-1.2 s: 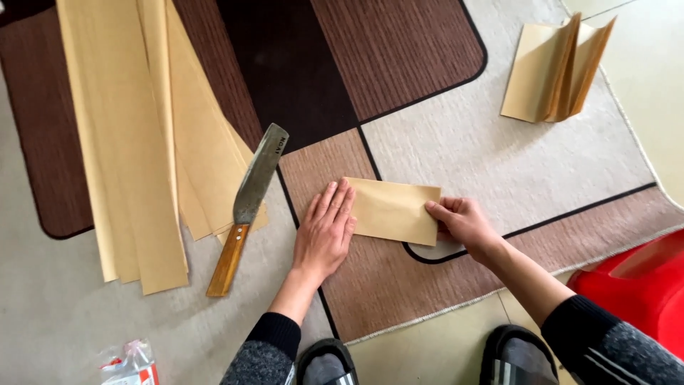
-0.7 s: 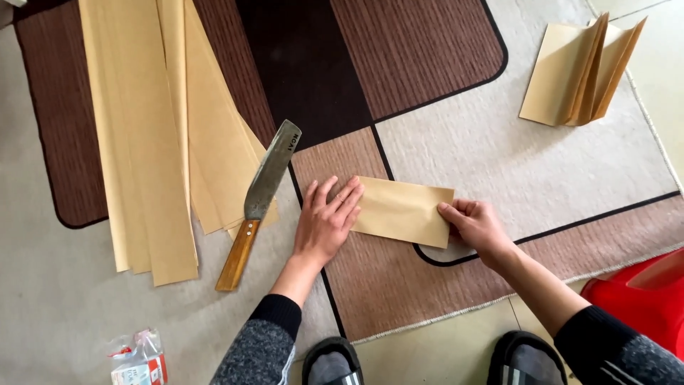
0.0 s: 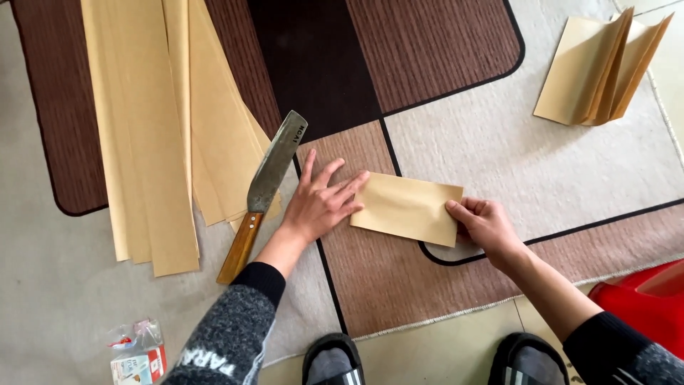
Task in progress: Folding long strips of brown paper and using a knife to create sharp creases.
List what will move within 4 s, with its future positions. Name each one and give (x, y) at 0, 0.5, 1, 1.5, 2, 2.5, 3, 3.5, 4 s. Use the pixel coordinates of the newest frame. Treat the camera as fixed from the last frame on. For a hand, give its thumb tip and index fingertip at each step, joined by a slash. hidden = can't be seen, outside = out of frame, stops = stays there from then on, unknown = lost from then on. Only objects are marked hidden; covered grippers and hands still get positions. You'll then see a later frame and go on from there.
folded brown paper rectangle: (407, 209) (407, 206) (403, 198) (412, 239) (436, 205) (461, 186) (476, 172) (473, 173) (445, 190)
wooden-handled knife: (262, 196) (262, 196) (262, 196) (262, 196) (262, 196) (260, 185) (324, 195) (326, 194) (342, 192)
left hand: (364, 204)/(366, 172) (359, 225)/(370, 182) (353, 172)/(356, 179) (376, 193)/(383, 198) (300, 185)/(291, 172) (271, 210)/(242, 195) (316, 220)/(301, 196) (315, 220)/(300, 195) (334, 215)/(320, 191)
right hand: (449, 202)/(450, 217) (448, 199)/(447, 212) (451, 204)/(449, 214) (416, 246)/(429, 254) (443, 213)/(451, 221) (475, 188)/(477, 203) (489, 179)/(493, 189) (488, 180)/(491, 190) (456, 197)/(468, 208)

